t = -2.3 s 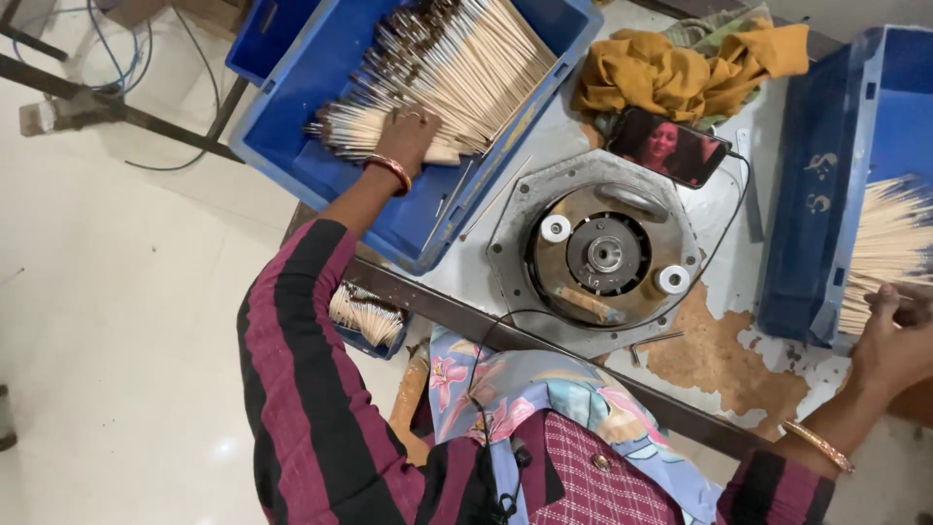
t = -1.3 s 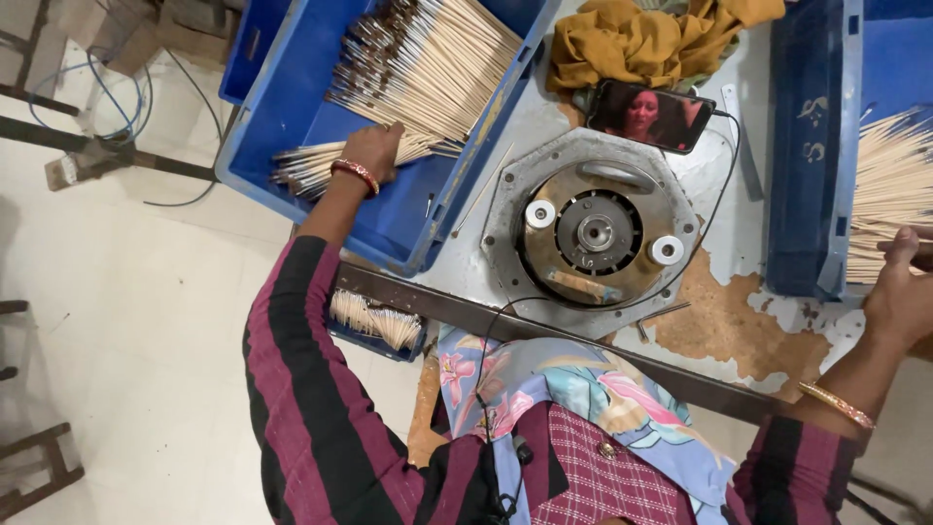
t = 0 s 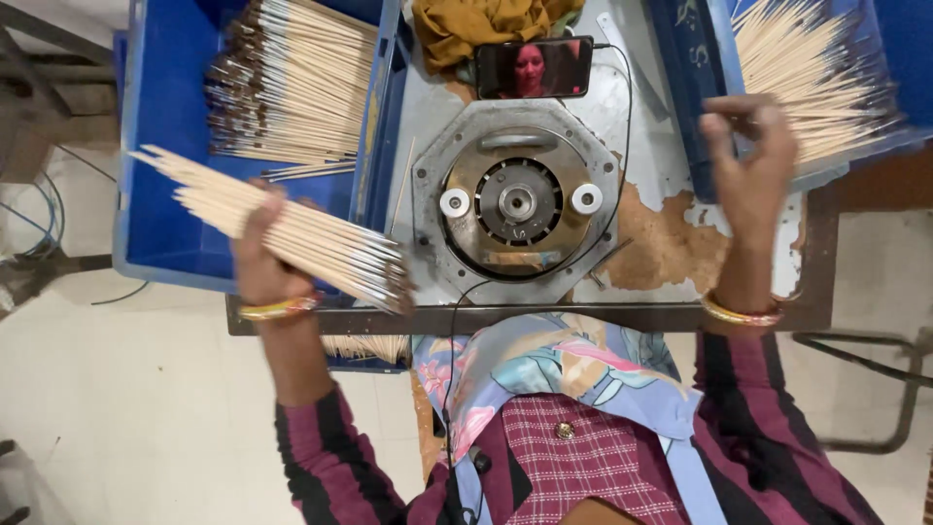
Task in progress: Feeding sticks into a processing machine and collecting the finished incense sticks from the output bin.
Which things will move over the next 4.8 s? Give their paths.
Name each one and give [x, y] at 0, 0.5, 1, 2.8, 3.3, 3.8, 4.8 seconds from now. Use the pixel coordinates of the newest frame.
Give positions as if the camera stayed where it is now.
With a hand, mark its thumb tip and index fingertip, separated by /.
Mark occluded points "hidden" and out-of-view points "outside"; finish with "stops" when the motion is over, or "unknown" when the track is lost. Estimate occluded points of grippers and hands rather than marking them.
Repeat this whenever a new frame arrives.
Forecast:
large bundle of dark-tipped wooden sticks: [284, 230] [474, 311] [464, 319] [537, 270] [530, 245] [546, 289] [422, 325]
small bunch of wooden sticks: hidden hidden [470, 273] [630, 249] [657, 270] [686, 295] [498, 211]
left hand: [277, 199]/[265, 183] [479, 290]/[480, 266] [477, 298]/[456, 254] [553, 249]/[560, 240] [551, 215]/[549, 220] [566, 257]/[571, 256] [427, 300]/[421, 279]
right hand: [702, 126]/[707, 118] [433, 256]/[427, 234] [468, 294]/[471, 274] [645, 225]/[647, 230] unknown

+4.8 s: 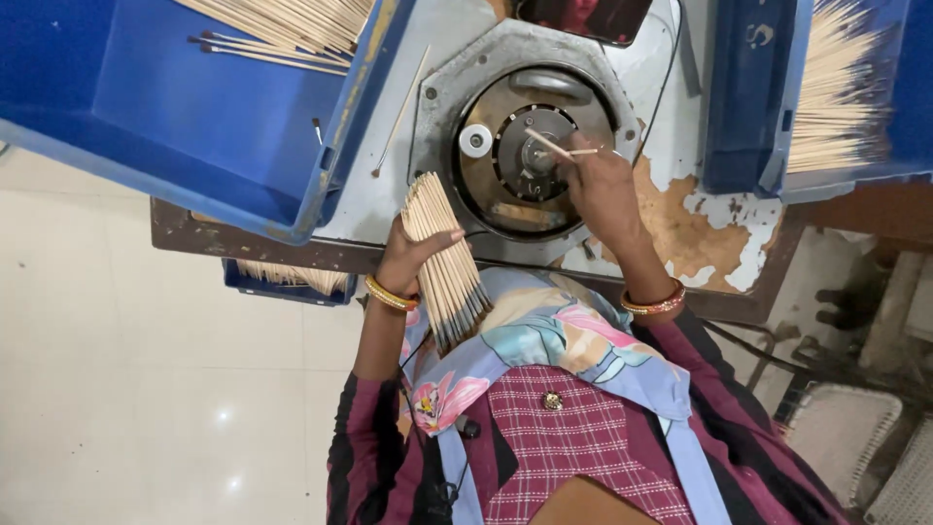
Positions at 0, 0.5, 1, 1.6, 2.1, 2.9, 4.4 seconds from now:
large bundle of dark-tipped wooden sticks: [445, 262] [475, 256] [455, 261] [454, 258] [485, 242] [487, 245] [476, 251]
small bunch of wooden sticks: [561, 150] [562, 216] [558, 147] [561, 146] [538, 213] [540, 216] [529, 215]
left hand: [458, 237]/[449, 211] [504, 247]/[494, 200] [470, 234]/[457, 202] [475, 233]/[463, 206] [508, 238]/[505, 193] [513, 240]/[506, 197] [499, 240]/[498, 213]
right hand: [562, 162]/[565, 148] [575, 226]/[570, 213] [565, 158]/[562, 147] [576, 161]/[577, 137] [550, 226]/[551, 203] [562, 225]/[561, 206] [545, 219]/[539, 193]

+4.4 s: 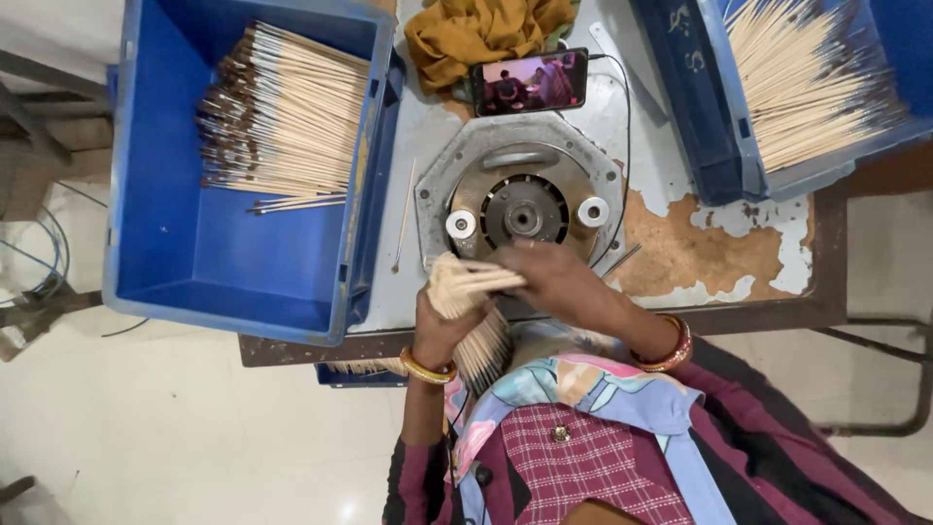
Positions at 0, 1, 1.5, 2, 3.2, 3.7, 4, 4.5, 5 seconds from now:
small bunch of wooden sticks: [499, 279] [531, 247] [520, 228] [509, 219] [489, 277] [510, 217] [490, 281] [508, 214] [544, 229]
left hand: [488, 304]/[481, 281] [487, 294]/[478, 274] [476, 305]/[466, 281] [473, 298]/[469, 283] [490, 305]/[480, 279] [468, 308]/[459, 290] [488, 308]/[476, 277] [470, 307]/[460, 289] [488, 298]/[480, 273]
right hand: [515, 279]/[502, 259] [548, 257]/[541, 238] [529, 242]/[515, 219] [543, 220]/[529, 194] [512, 279]/[500, 263] [542, 220]/[525, 199] [515, 283]/[498, 260] [543, 219]/[526, 197] [548, 243]/[540, 225]

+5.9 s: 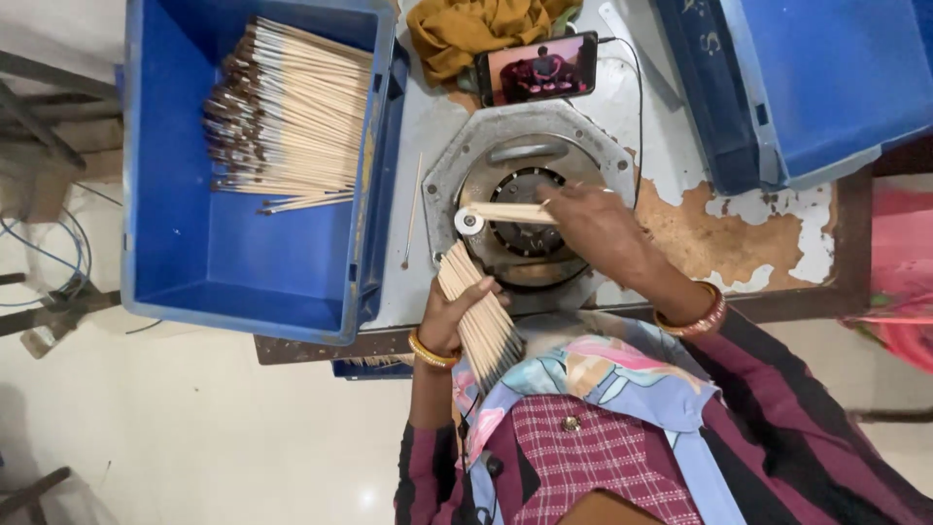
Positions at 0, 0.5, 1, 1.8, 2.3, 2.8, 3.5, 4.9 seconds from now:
small bunch of wooden sticks: [525, 213] [497, 278] [522, 222] [520, 223] [542, 251] [525, 225] [520, 228] [530, 221]
left hand: [484, 291]/[481, 279] [498, 312]/[488, 282] [471, 299]/[468, 288] [477, 298]/[474, 288] [500, 294]/[490, 278] [489, 301]/[479, 281] [486, 303]/[479, 289] [499, 303]/[494, 289]
right hand: [563, 225]/[546, 200] [523, 283]/[506, 262] [552, 223]/[537, 203] [554, 228]/[534, 199] [559, 257]/[545, 233] [530, 253]/[527, 219] [551, 229]/[536, 205] [564, 234]/[547, 196]

